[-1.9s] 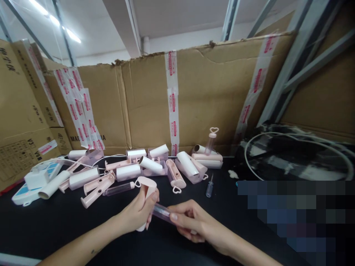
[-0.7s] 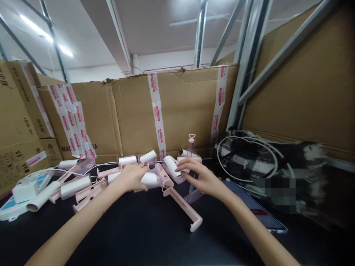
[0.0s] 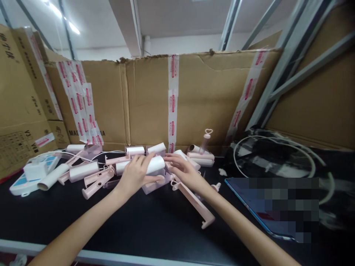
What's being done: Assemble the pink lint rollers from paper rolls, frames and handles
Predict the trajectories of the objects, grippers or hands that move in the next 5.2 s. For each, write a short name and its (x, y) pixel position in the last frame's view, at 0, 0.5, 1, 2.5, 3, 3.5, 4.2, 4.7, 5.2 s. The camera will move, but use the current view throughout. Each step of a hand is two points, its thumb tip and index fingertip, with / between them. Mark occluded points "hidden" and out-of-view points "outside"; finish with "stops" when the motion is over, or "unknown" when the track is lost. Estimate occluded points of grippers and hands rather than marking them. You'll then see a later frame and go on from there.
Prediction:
pink roller frame: (194, 203) (194, 203) (194, 203) (194, 203) (194, 203) (194, 203) (194, 203) (194, 186) (167, 187)
translucent handle with heart loop: (214, 188) (214, 188) (214, 188) (214, 188) (214, 188) (214, 188) (210, 189) (208, 189) (178, 185)
white paper roll: (154, 165) (164, 200) (162, 195) (160, 196) (164, 200) (162, 200) (165, 200) (156, 184) (154, 184)
round pink end cap: hidden hidden hidden (146, 184) (151, 175) (160, 187) (166, 192) hidden hidden
left hand: (161, 177)/(154, 152) (171, 209)/(165, 189) (169, 201)/(164, 181) (171, 212)/(165, 186) (173, 213)/(170, 194) (172, 212)/(170, 186) (170, 213)/(165, 187) (168, 196)/(154, 169) (164, 197)/(149, 161)
right hand: (170, 165)/(162, 159) (155, 180)/(157, 173) (171, 189)/(159, 176) (172, 168)/(163, 165) (154, 175)/(157, 173) (172, 208)/(159, 193) (191, 193)/(182, 174) (201, 193)/(197, 183) (177, 188)/(176, 183)

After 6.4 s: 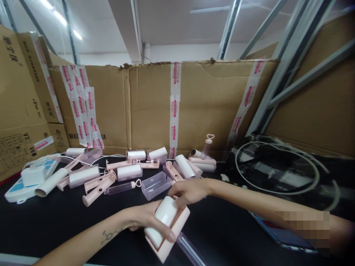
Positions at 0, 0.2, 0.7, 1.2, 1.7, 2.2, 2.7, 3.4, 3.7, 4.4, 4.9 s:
pink roller frame: (175, 229) (174, 233) (174, 230) (161, 196) (176, 187) (177, 189) (184, 210) (213, 164) (204, 168) (210, 169) (210, 169)
translucent handle with heart loop: (191, 251) (192, 253) (196, 256) (192, 203) (197, 181) (204, 175) (190, 194) (207, 148) (208, 153) (213, 155) (213, 155)
white paper roll: (162, 219) (162, 221) (161, 220) (150, 191) (162, 188) (173, 202) (185, 221) (222, 171) (208, 175) (212, 175) (212, 175)
translucent purple roller cover: (156, 185) (156, 185) (156, 185) (154, 188) (151, 191) (181, 221) (186, 230) (225, 174) (209, 178) (213, 179) (213, 179)
white paper roll: (185, 166) (185, 166) (185, 166) (185, 166) (185, 166) (185, 166) (185, 166) (185, 166) (185, 166) (179, 167) (200, 202)
translucent purple roller cover: (195, 171) (195, 171) (195, 171) (195, 171) (195, 171) (195, 171) (195, 171) (195, 171) (195, 171) (183, 181) (199, 216)
left hand: (175, 247)/(181, 213) (175, 243)/(181, 212) (177, 243)/(179, 213) (165, 198)/(160, 181) (161, 210)/(153, 168) (170, 227)/(165, 183) (171, 233)/(171, 204) (169, 221)/(168, 193) (170, 220)/(170, 196) (170, 217)/(171, 198) (163, 207)/(167, 191)
right hand: (180, 210)/(181, 209) (179, 208)/(179, 209) (178, 213)/(177, 208) (203, 180)/(190, 154) (204, 173)/(206, 171) (211, 167)/(212, 163) (186, 189)/(186, 179) (208, 147)/(207, 141) (207, 151)/(206, 145) (182, 180)/(179, 175) (226, 233)/(221, 232)

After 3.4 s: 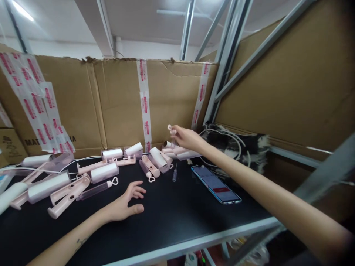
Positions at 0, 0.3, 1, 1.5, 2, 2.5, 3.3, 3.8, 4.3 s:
translucent handle with heart loop: (172, 137) (175, 142) (178, 143) stops
white paper roll: (186, 155) (177, 160) stops
translucent purple roller cover: (187, 157) (177, 163) stops
pink roller frame: (151, 167) (151, 167) (151, 167) (151, 167) (151, 167) (125, 162) (120, 167) (121, 169) (120, 174)
translucent handle with heart loop: (145, 168) (145, 168) (145, 168) (145, 168) (140, 169) (149, 164) (138, 169) (138, 169) (134, 170)
white paper roll: (158, 157) (158, 157) (151, 157) (168, 184) (129, 202) stops
translucent purple roller cover: (165, 166) (165, 166) (154, 169) (167, 196) (132, 212) stops
left hand: (142, 207)/(143, 182) (144, 205)/(145, 185) (144, 203)/(145, 187) (138, 196)/(141, 181) (122, 167)/(131, 170) (130, 164)/(131, 162) (122, 151)/(130, 155) (124, 155)/(132, 165) (125, 154)/(128, 168)
right hand: (174, 136)/(173, 132) (174, 141)/(174, 135) (155, 169)/(153, 165) (186, 203)/(183, 204) (139, 166)/(141, 164) (146, 162)/(145, 161) (139, 171)/(134, 164) (142, 172)/(139, 164) (142, 175)/(136, 167)

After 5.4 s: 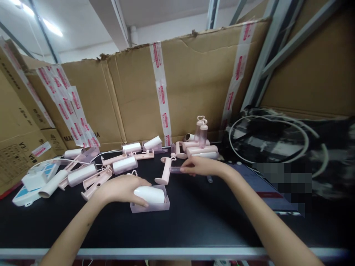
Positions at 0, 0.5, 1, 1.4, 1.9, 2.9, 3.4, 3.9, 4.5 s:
pink roller frame: (166, 171) (165, 161) (165, 161) (165, 161) (165, 161) (165, 161) (165, 161) (168, 170) (153, 167)
translucent handle with heart loop: (180, 170) (184, 172) (191, 175) (191, 175) (191, 175) (191, 175) (191, 175) (179, 172) (163, 166)
white paper roll: (150, 196) (140, 164) (143, 167) (148, 171) (148, 174) (147, 168) (148, 168) (147, 168) (140, 167)
round pink end cap: hidden (156, 197) (163, 196) (146, 161) hidden hidden hidden hidden hidden
round pink end cap: hidden (165, 203) (165, 203) (165, 203) (165, 203) (155, 179) (148, 167) (144, 159) hidden
left hand: (151, 206)/(155, 189) (144, 166)/(139, 150) (148, 169)/(141, 157) (153, 178)/(148, 159) (149, 182)/(144, 157) (150, 173)/(145, 161) (150, 172)/(142, 155) (152, 177)/(146, 158) (145, 168)/(138, 157)
right hand: (181, 171)/(185, 175) (160, 190)/(157, 192) (168, 197)/(165, 193) (152, 162)/(143, 157) (147, 170)/(137, 160) (167, 189)/(163, 187) (142, 175)/(135, 158) (175, 178)/(168, 161) (161, 169)/(159, 164)

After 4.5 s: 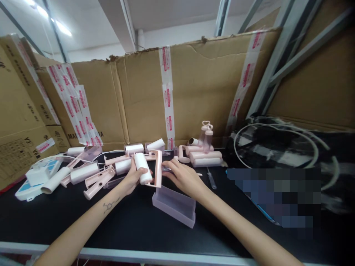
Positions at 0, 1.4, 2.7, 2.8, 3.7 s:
pink roller frame: (158, 169) (140, 167) (146, 167) (147, 168) (181, 196)
translucent handle with heart loop: (168, 168) (153, 175) (164, 160) (165, 161) (189, 178)
white paper roll: (143, 168) (132, 165) (135, 170) (137, 171) (178, 205)
translucent purple roller cover: (174, 207) (174, 207) (174, 207) (174, 207) (180, 216)
left hand: (148, 169)/(141, 158) (145, 169)/(142, 156) (147, 166)/(146, 164) (150, 168)/(149, 165) (162, 214)/(163, 180)
right hand: (165, 172)/(163, 167) (143, 152)/(145, 154) (179, 153)/(171, 145) (180, 155)/(173, 151) (185, 169)/(187, 173)

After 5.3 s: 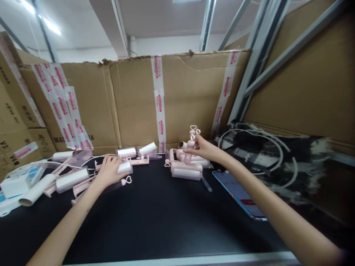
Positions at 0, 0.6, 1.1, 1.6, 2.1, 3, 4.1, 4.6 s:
white paper roll: (123, 168) (156, 194) (152, 196) stops
translucent purple roller cover: (125, 174) (159, 203) (152, 204) stops
pink roller frame: (139, 161) (137, 161) (152, 172) (149, 173) (164, 158) (158, 160) (151, 155) (148, 179)
translucent handle with heart loop: (114, 186) (114, 186) (117, 183) (131, 156) (140, 167) (146, 168) (141, 165) (136, 180)
left hand: (128, 170)/(126, 161) (158, 209)/(157, 188) (122, 183)/(122, 178) (125, 162)/(133, 154) (139, 172)/(139, 165) (140, 174)/(143, 162) (140, 171)/(139, 166) (147, 194)/(145, 166)

